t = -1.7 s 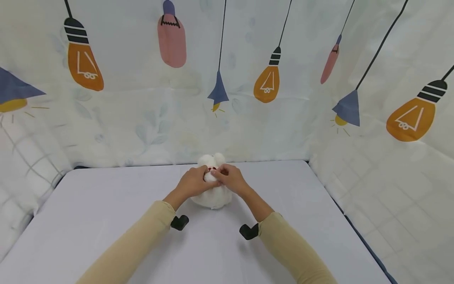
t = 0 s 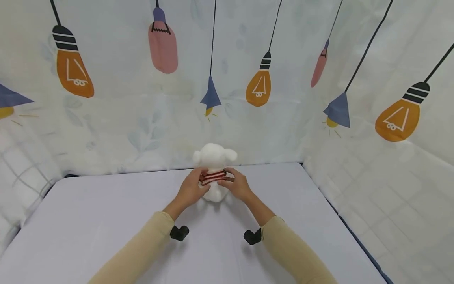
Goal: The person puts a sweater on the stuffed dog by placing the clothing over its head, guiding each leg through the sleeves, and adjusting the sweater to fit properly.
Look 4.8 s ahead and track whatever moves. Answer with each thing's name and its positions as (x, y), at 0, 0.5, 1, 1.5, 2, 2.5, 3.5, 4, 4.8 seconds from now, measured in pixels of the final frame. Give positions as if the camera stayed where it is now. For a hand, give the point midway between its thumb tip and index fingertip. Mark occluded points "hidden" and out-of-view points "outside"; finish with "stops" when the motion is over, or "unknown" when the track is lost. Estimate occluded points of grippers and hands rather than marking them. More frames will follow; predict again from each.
left hand: (202, 180) (200, 184) (200, 183) (200, 185) (199, 195) (200, 184) (203, 194) (201, 193) (196, 198)
right hand: (213, 177) (214, 182) (213, 181) (209, 187) (209, 189) (211, 183) (210, 194) (209, 194) (212, 197)

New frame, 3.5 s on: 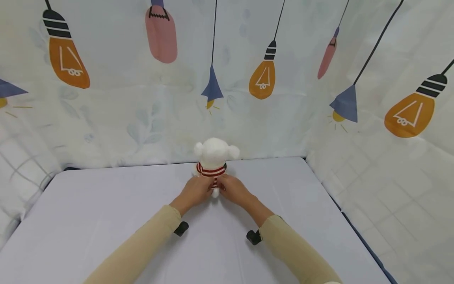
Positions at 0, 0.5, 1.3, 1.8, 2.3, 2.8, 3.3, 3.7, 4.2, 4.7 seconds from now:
white stuffed dog: (214, 163) (213, 165) (213, 166) (213, 167) (213, 161) (211, 159) (213, 159) (212, 159) (207, 161) (199, 160)
red and white striped sweater: (213, 174) (212, 176) (213, 179) (213, 181) (213, 174) (211, 170) (214, 170) (211, 171) (208, 171) (204, 172)
left hand: (203, 189) (202, 189) (197, 193) (196, 196) (195, 184) (192, 177) (202, 178) (197, 178) (202, 189) (189, 185)
right hand: (211, 190) (209, 190) (213, 193) (214, 193) (218, 184) (218, 173) (219, 174) (210, 170) (203, 168) (199, 165)

